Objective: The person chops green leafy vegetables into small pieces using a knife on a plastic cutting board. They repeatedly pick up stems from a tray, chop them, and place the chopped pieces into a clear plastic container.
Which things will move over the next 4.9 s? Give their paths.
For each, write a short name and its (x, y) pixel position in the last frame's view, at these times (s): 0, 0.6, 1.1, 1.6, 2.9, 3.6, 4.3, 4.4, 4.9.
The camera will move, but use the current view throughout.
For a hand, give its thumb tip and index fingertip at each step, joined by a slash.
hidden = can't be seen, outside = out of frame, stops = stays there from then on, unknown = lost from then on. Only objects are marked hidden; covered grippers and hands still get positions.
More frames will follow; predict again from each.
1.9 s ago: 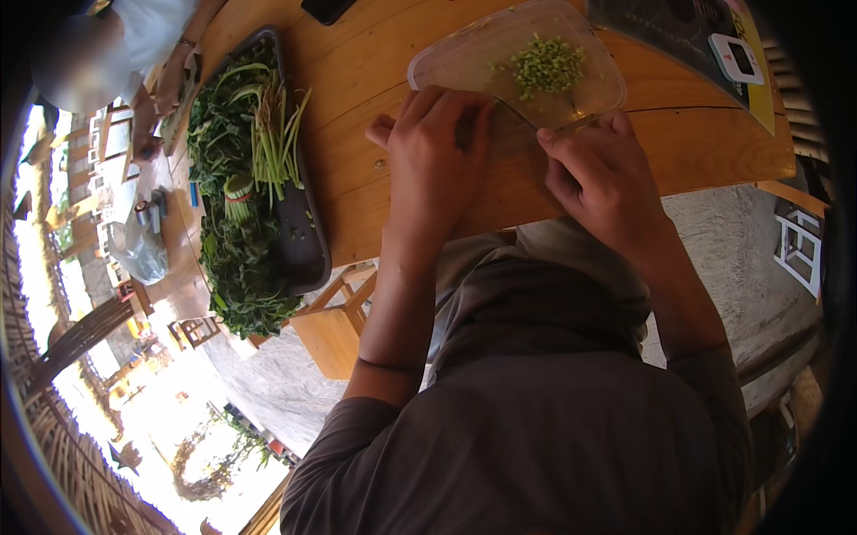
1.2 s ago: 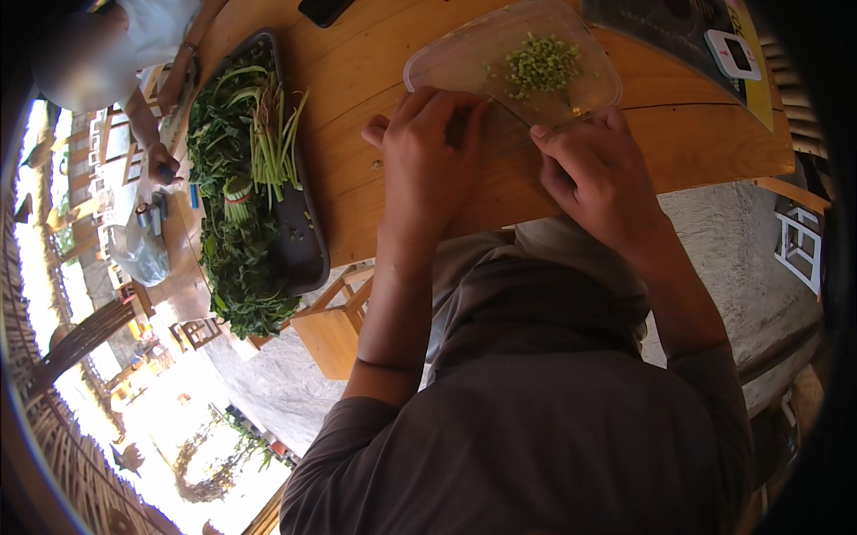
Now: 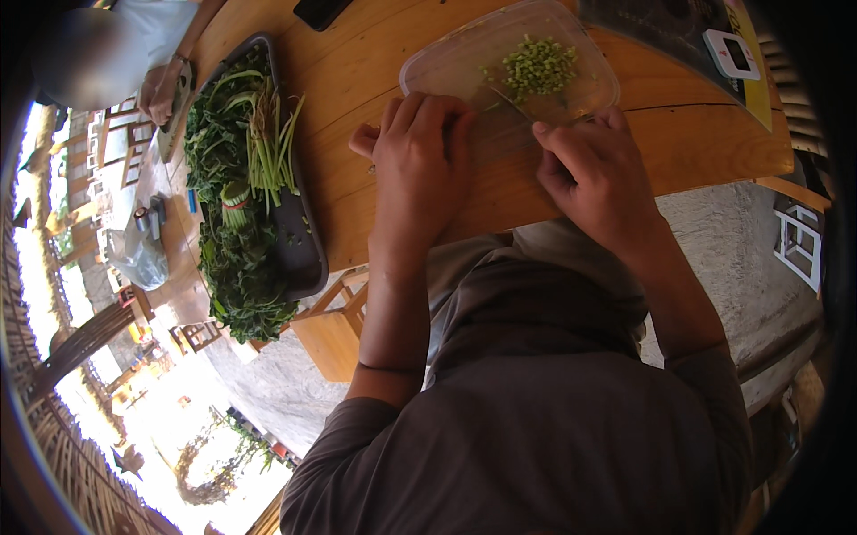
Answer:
small knife with black handle: (524, 114) (514, 114) (498, 101) (523, 121) (500, 114) (542, 119) (538, 132) (538, 131) (546, 116)
left hand: (462, 118)/(463, 118) (462, 115)/(461, 114) (460, 114)/(461, 113) (455, 111)/(459, 110) (456, 113)/(462, 109) (437, 38)/(431, 37) (470, 17)/(470, 11) (465, 15)/(466, 10) (408, 134)/(409, 120)
right hand: (543, 154)/(535, 129) (537, 159)/(526, 131) (523, 149)/(511, 119) (544, 161)/(533, 132) (527, 153)/(511, 127) (544, 139)/(539, 119) (538, 149)/(531, 126) (541, 148)/(533, 124) (553, 137)/(546, 114)

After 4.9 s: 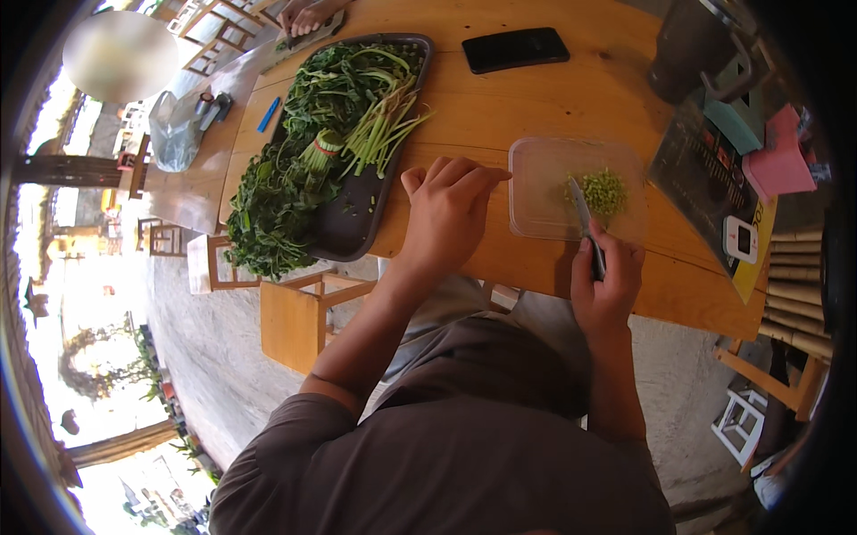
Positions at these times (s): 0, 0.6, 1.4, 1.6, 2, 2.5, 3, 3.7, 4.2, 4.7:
small knife with black handle: (588, 227) (599, 216) (592, 215) (586, 216) (586, 220) (612, 223) (614, 226) (617, 231) (590, 226) (581, 227)
thin green vegetable stem: hidden hidden hidden hidden (468, 182) (516, 186) (503, 184) (533, 200) (561, 196) (563, 200)
left hand: (489, 188)/(497, 179) (414, 132)/(415, 116) (345, 96)/(333, 81) (342, 121)/(331, 105) (452, 192)/(447, 186) (486, 207)/(477, 200) (469, 201)/(467, 195) (492, 211)/(506, 201) (543, 201)/(551, 196) (540, 208)/(556, 202)
right hand: (585, 244)/(589, 226) (597, 230)/(598, 216) (590, 229)/(592, 211) (583, 232)/(587, 210) (583, 232)/(584, 215) (611, 235)/(619, 226) (620, 237)/(628, 233) (620, 242)/(627, 244) (589, 251)/(595, 236) (581, 257)/(587, 247)

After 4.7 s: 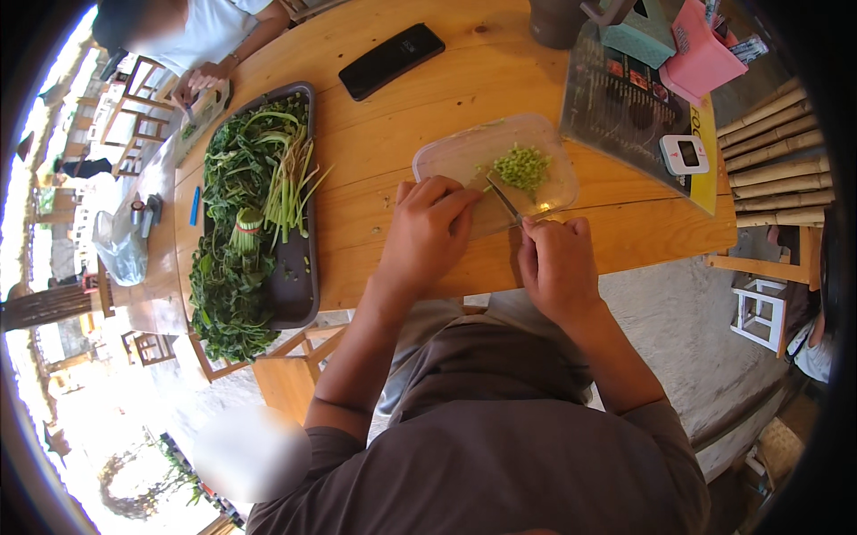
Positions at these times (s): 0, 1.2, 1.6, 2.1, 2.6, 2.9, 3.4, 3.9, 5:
small knife with black handle: (512, 210) (513, 193) (512, 209) (496, 197) (512, 209) (504, 212) stops
right hand: (522, 239)/(524, 228) (531, 225)/(524, 202) (521, 242)/(520, 222) (511, 237)/(507, 210) (519, 242)/(519, 219) (513, 246)/(512, 223) stops

